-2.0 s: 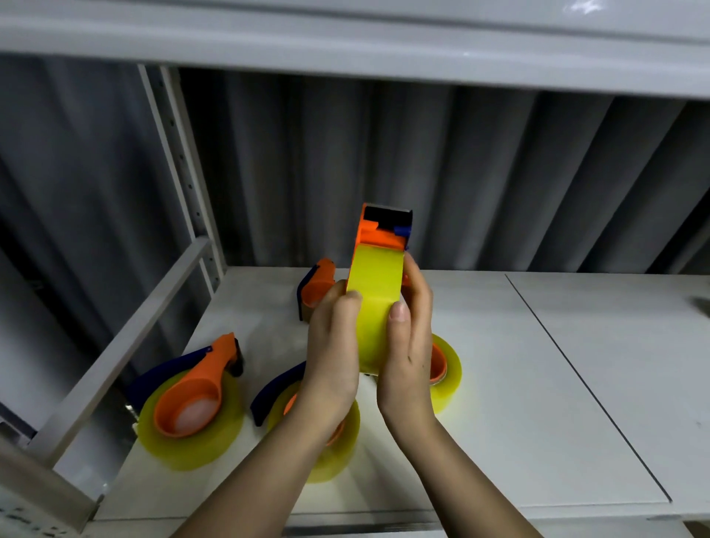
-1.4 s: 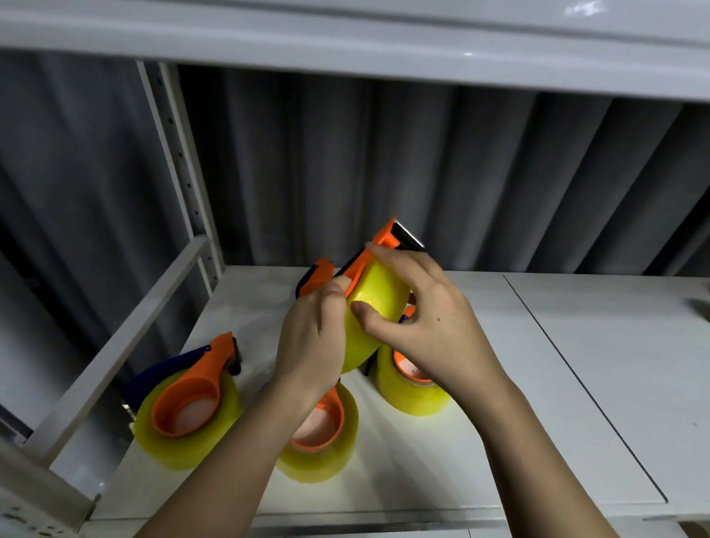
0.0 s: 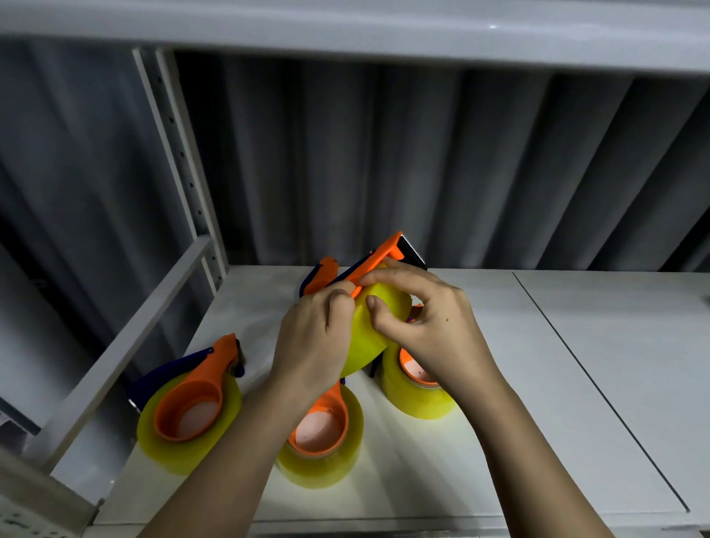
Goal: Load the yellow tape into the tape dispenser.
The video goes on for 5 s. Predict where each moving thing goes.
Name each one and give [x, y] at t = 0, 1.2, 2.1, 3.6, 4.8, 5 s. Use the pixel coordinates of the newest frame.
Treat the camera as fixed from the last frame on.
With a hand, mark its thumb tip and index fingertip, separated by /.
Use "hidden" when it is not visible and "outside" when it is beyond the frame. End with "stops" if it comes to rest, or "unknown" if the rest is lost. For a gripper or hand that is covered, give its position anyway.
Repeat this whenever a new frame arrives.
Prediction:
orange and blue tape dispenser with yellow tape roll: [371, 305] [370, 290] [353, 266] [353, 272] [358, 302] [354, 314]
left hand: [359, 292]/[354, 276] [330, 272]/[360, 278] [334, 274]/[345, 286] [333, 280]/[345, 283] [337, 260]/[328, 295] [344, 264]/[345, 291]
right hand: [375, 298]/[358, 276] [363, 291]/[375, 282] [372, 276]/[373, 276] [353, 263]/[371, 266] [387, 259]/[397, 266] [392, 261]/[401, 269]

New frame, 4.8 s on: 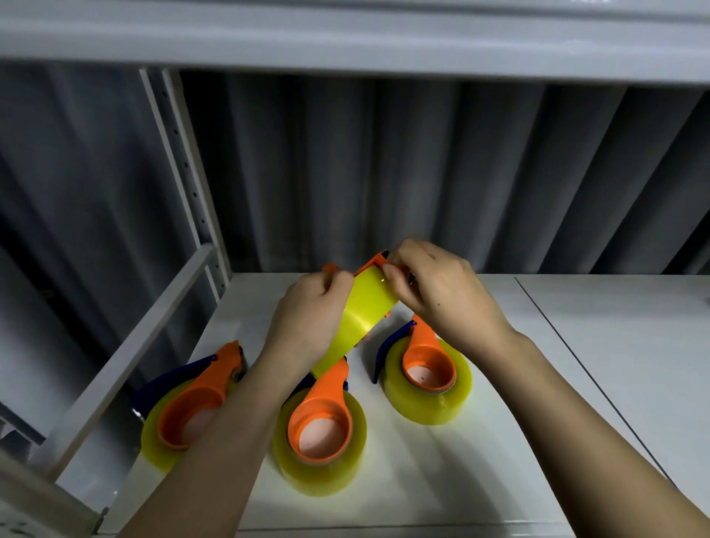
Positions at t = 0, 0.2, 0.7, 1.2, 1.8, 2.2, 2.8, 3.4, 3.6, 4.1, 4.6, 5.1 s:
orange and blue tape dispenser with yellow tape roll: [359, 307] [355, 319] [355, 336] [352, 339] [366, 313] [369, 311] [368, 322] [375, 334] [380, 335] [377, 338] [379, 355] [367, 354]
left hand: [338, 266]/[330, 300] [345, 269]/[346, 296] [368, 282]/[367, 309] [362, 287]/[362, 315] [362, 283]/[347, 328] [359, 285]/[350, 324] [362, 287]/[350, 331] [390, 307]/[362, 343] [385, 308]/[379, 333] [380, 313]/[382, 327] [388, 322]/[395, 337] [377, 326]/[384, 334]
right hand: [388, 264]/[397, 271] [392, 266]/[401, 274] [388, 265]/[394, 267] [390, 244]/[373, 287] [376, 293]/[406, 268] [386, 290]/[387, 292] [386, 288]/[386, 284] [412, 266]/[421, 277] [427, 250]/[436, 261] [432, 239]/[438, 247] [409, 240]/[424, 246] [403, 244]/[415, 252]

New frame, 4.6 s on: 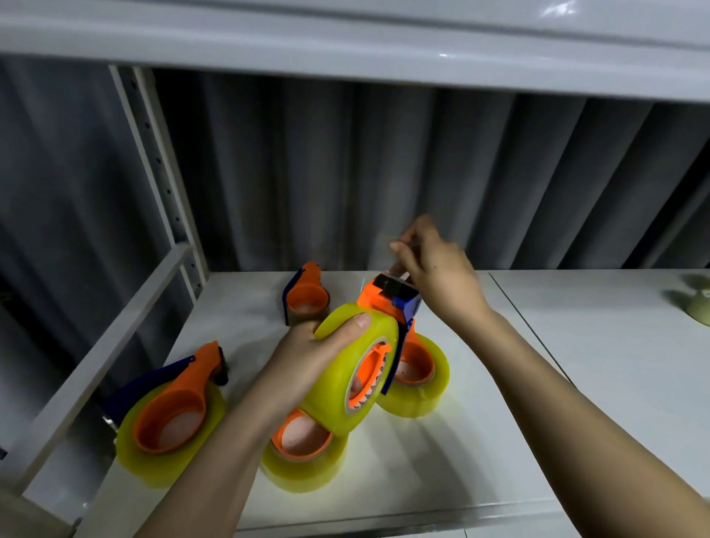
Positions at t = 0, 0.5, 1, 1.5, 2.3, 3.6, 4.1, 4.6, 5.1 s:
orange and blue tape dispenser with yellow tape roll: [362, 351] [350, 350] [347, 347] [350, 338] [371, 340] [380, 358] [377, 361] [377, 364] [400, 367]
left hand: [370, 318]/[377, 333] [360, 322]/[366, 330] [350, 322]/[356, 328] [352, 316]/[353, 322] [380, 339]/[371, 331] [378, 305]/[388, 322] [400, 329]/[389, 314] [394, 340]/[382, 315] [416, 336]/[403, 315]
right hand: [389, 238]/[404, 243] [383, 242]/[395, 249] [389, 243]/[396, 252] [413, 244]/[409, 246] [425, 240]/[428, 246] [402, 245]/[406, 248] [412, 243]/[414, 265] [423, 234]/[426, 252] [448, 238]/[448, 254]

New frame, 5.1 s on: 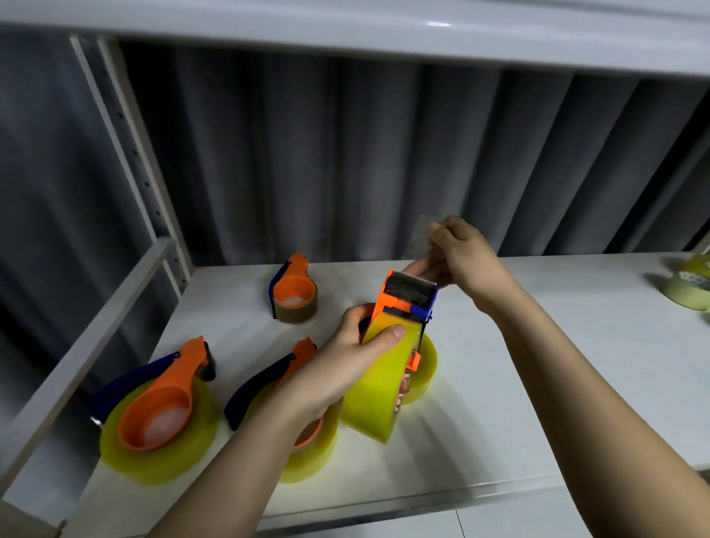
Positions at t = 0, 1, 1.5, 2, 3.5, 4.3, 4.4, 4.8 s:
orange and blue tape dispenser with yellow tape roll: [386, 355] [489, 394] [488, 388] [490, 388] [488, 382] stops
left hand: [400, 324]/[388, 303] [504, 370]/[475, 357] [509, 273]/[506, 280] [504, 273]/[507, 279] [486, 264]/[491, 270] [486, 265]/[488, 273] [489, 260]/[493, 275] [492, 263]/[489, 267]
right hand: [431, 225]/[432, 241] [518, 272]/[523, 289] [508, 267]/[508, 283] [527, 246]/[526, 252] [509, 245]/[504, 248] [496, 265]/[495, 267] [495, 264]/[492, 267] [503, 264]/[499, 272]

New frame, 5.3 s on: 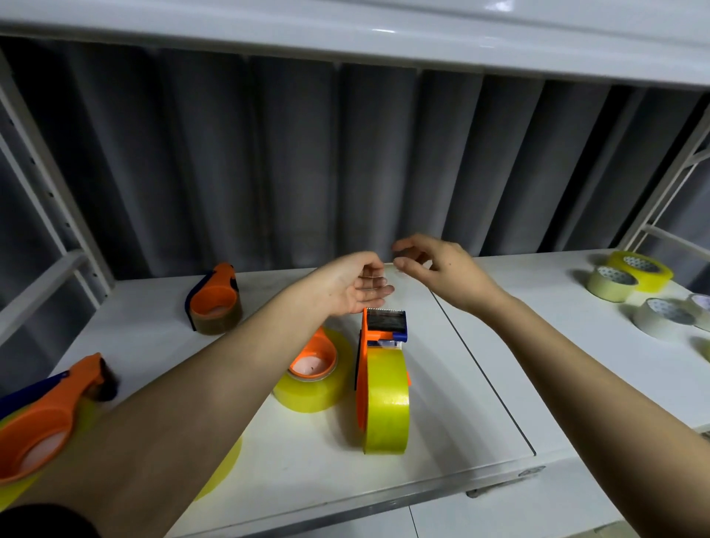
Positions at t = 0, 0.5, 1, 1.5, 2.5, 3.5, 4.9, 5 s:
orange and blue tape dispenser with yellow tape roll: [385, 379] [385, 380] [386, 381] [386, 381] [385, 380] [382, 377] [355, 338] [352, 339]
left hand: [382, 270]/[384, 276] [384, 262]/[384, 273] [388, 276]/[389, 277] [382, 277]/[382, 280] [377, 260]/[377, 272] [391, 351]/[406, 378] [355, 317]/[359, 314] [355, 315]/[358, 312]
right hand: [394, 260]/[391, 252] [390, 269]/[389, 270] [395, 269]/[390, 273] [385, 273]/[385, 264] [385, 278]/[380, 288] [406, 286]/[400, 297] [400, 272]/[373, 251] [391, 280]/[369, 260]

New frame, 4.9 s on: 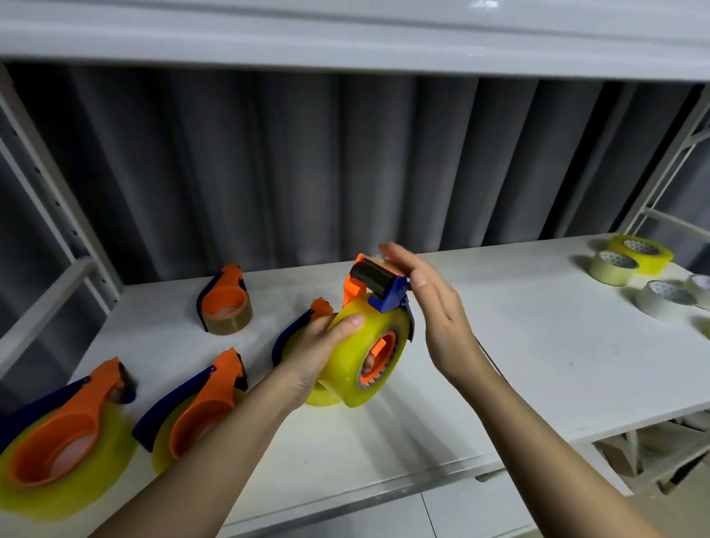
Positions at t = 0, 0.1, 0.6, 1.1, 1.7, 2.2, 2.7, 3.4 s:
orange and blue tape dispenser with yellow tape roll: [371, 333] [369, 333] [368, 344] [362, 344] [364, 334] [330, 319] [273, 282] [170, 279]
left hand: [371, 313]/[372, 309] [371, 310]/[371, 307] [370, 313]/[375, 331] [375, 306]/[374, 324] [366, 312]/[366, 309] [320, 303]/[329, 292] [297, 276]/[281, 262] [183, 291]/[170, 264]
right hand: [413, 267]/[385, 247] [406, 275]/[381, 256] [381, 283]/[412, 243] [377, 303]/[377, 277] [387, 280]/[375, 275] [363, 255]/[342, 279] [291, 266]/[280, 281] [197, 263]/[188, 274]

